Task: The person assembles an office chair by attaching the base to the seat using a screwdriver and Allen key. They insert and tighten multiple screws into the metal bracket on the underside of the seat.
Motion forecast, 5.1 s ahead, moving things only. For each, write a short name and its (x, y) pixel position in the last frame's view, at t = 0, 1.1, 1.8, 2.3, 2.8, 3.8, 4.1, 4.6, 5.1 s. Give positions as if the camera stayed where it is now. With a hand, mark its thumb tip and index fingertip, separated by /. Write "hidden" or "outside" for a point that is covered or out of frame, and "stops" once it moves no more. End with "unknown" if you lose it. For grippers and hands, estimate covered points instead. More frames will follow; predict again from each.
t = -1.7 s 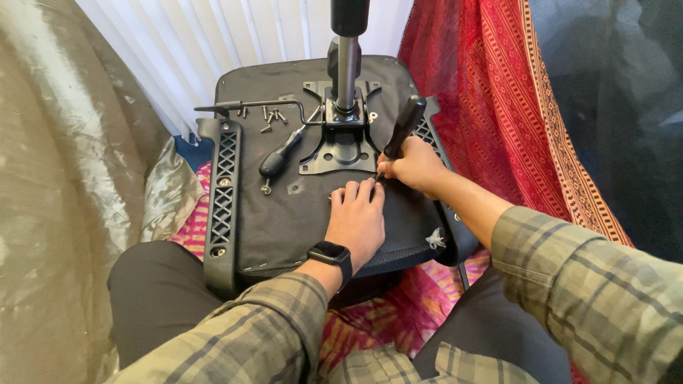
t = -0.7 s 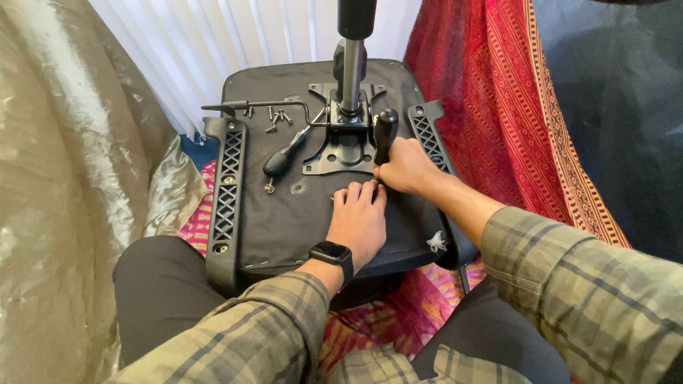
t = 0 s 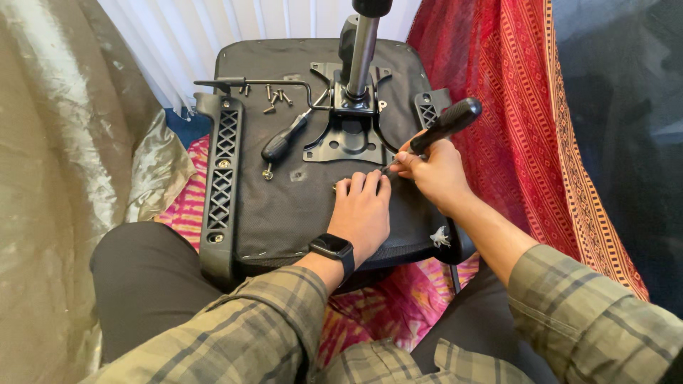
black-handled screwdriver: (430, 137) (394, 130) (376, 133) (382, 124) (411, 113) (391, 136) (397, 143) (401, 153) (418, 130)
right hand: (402, 153)/(403, 151) (383, 161)/(385, 156) (380, 159)/(380, 154) (383, 153)/(384, 150) (394, 142)/(396, 144) (382, 163)/(388, 158) (386, 165)/(390, 164) (388, 167)/(391, 164) (396, 152)/(398, 152)

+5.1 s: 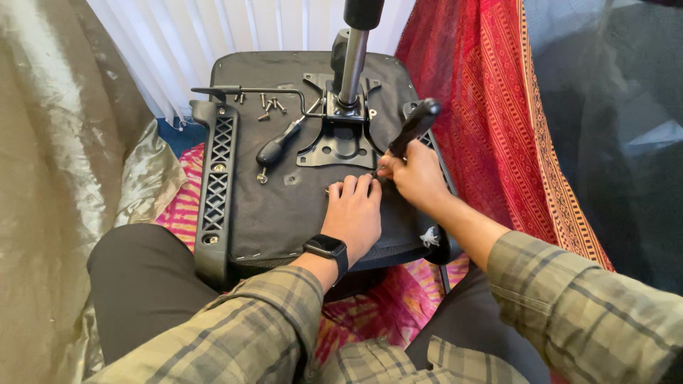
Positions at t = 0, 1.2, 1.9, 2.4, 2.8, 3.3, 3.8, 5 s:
black-handled screwdriver: (407, 134) (450, 153) (448, 192) (437, 165) (413, 148) (405, 142) (443, 160) (407, 137)
left hand: (372, 205)/(374, 180) (380, 205)/(377, 188) (383, 201)/(380, 191) (381, 200)/(379, 189) (381, 200)/(380, 184) (382, 203)/(381, 187) stops
right hand: (386, 156)/(388, 156) (402, 167)/(414, 158) (409, 177)/(420, 175) (399, 165)/(408, 161) (386, 158)/(390, 159) (384, 158)/(386, 157) (403, 161)/(413, 162) (385, 159)/(391, 157)

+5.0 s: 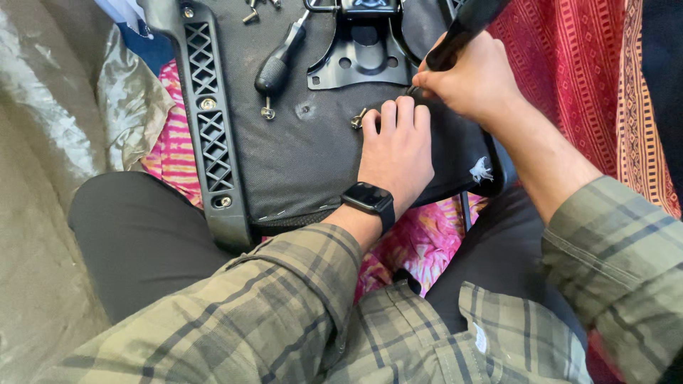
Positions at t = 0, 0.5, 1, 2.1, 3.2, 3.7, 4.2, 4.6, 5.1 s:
black-handled screwdriver: (452, 41) (505, 61) (483, 44) (440, 60) (498, 59) (477, 37) (450, 74) (456, 74) (450, 76)
left hand: (417, 138)/(417, 124) (415, 137)/(414, 122) (414, 139)/(416, 120) (416, 139)/(417, 118) (416, 140)/(414, 109) (417, 138)/(415, 103) (415, 143)/(416, 108) (417, 155)/(417, 110) (419, 160)/(414, 121)
right hand: (420, 76)/(427, 72) (448, 76)/(461, 80) (434, 61)/(443, 61) (410, 85)/(415, 79) (440, 71)/(453, 75) (433, 66)/(438, 72) (421, 90)/(427, 85) (427, 95)/(431, 89) (419, 97)/(425, 89)

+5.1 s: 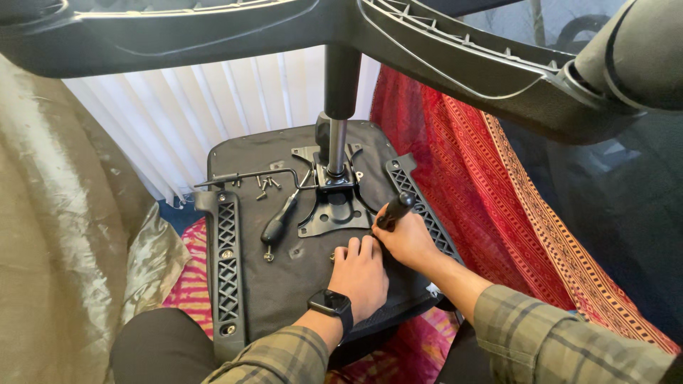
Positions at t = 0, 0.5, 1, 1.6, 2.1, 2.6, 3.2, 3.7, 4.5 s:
black-handled screwdriver: (394, 213) (378, 203) (383, 214) (390, 215) (379, 215) (385, 221) (393, 214) (400, 209) (440, 221)
right hand: (375, 228)/(379, 223) (369, 224)/(371, 218) (371, 226)/(374, 224) (373, 226)/(380, 224) (370, 227)/(375, 228) (372, 231)/(375, 229) (373, 228)/(374, 225) (377, 224)/(378, 219) (407, 227)/(415, 225)

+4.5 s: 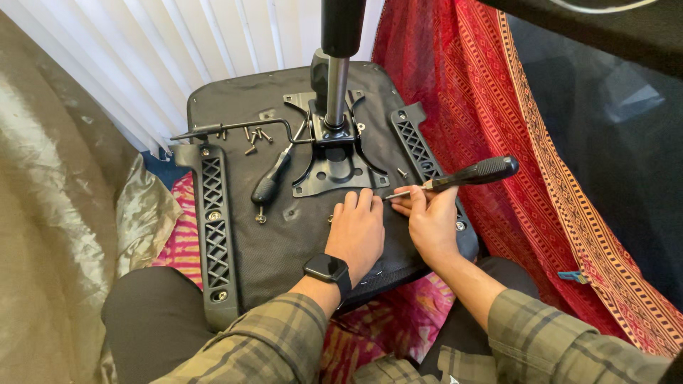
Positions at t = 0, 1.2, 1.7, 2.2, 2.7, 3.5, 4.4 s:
black-handled screwdriver: (452, 180) (391, 149) (396, 169) (394, 174) (397, 167) stops
left hand: (378, 226)/(375, 202) (375, 225)/(378, 216) (375, 223)/(379, 205) stops
right hand: (415, 187)/(425, 184) (375, 178)/(386, 156) (379, 184)/(383, 181) (387, 185)/(386, 181) (381, 186)/(385, 179) stops

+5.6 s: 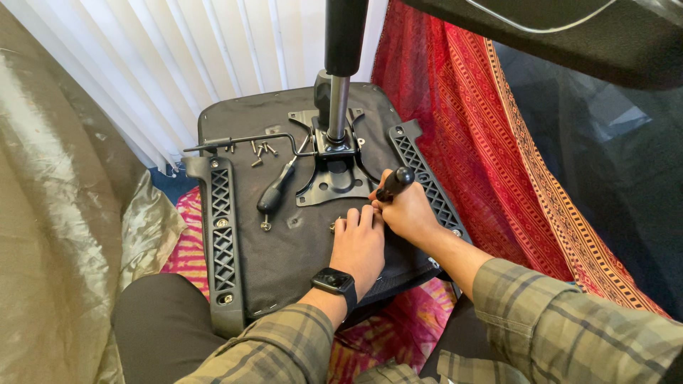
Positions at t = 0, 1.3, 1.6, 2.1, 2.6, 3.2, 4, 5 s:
black-handled screwdriver: (393, 186) (391, 187) (391, 185) (390, 183) (393, 182) (391, 188) (382, 164) (390, 159)
left hand: (373, 238)/(375, 215) (374, 240)/(377, 231) (375, 239)/(378, 229) (372, 240)/(376, 225) (372, 238)/(374, 210) stops
right hand: (375, 202)/(382, 196) (374, 198)/(387, 196) (373, 197)/(385, 198) (368, 199)/(377, 188) (378, 188)/(381, 183) (375, 197)/(376, 188) (371, 181)/(374, 181) (376, 170)/(378, 173)

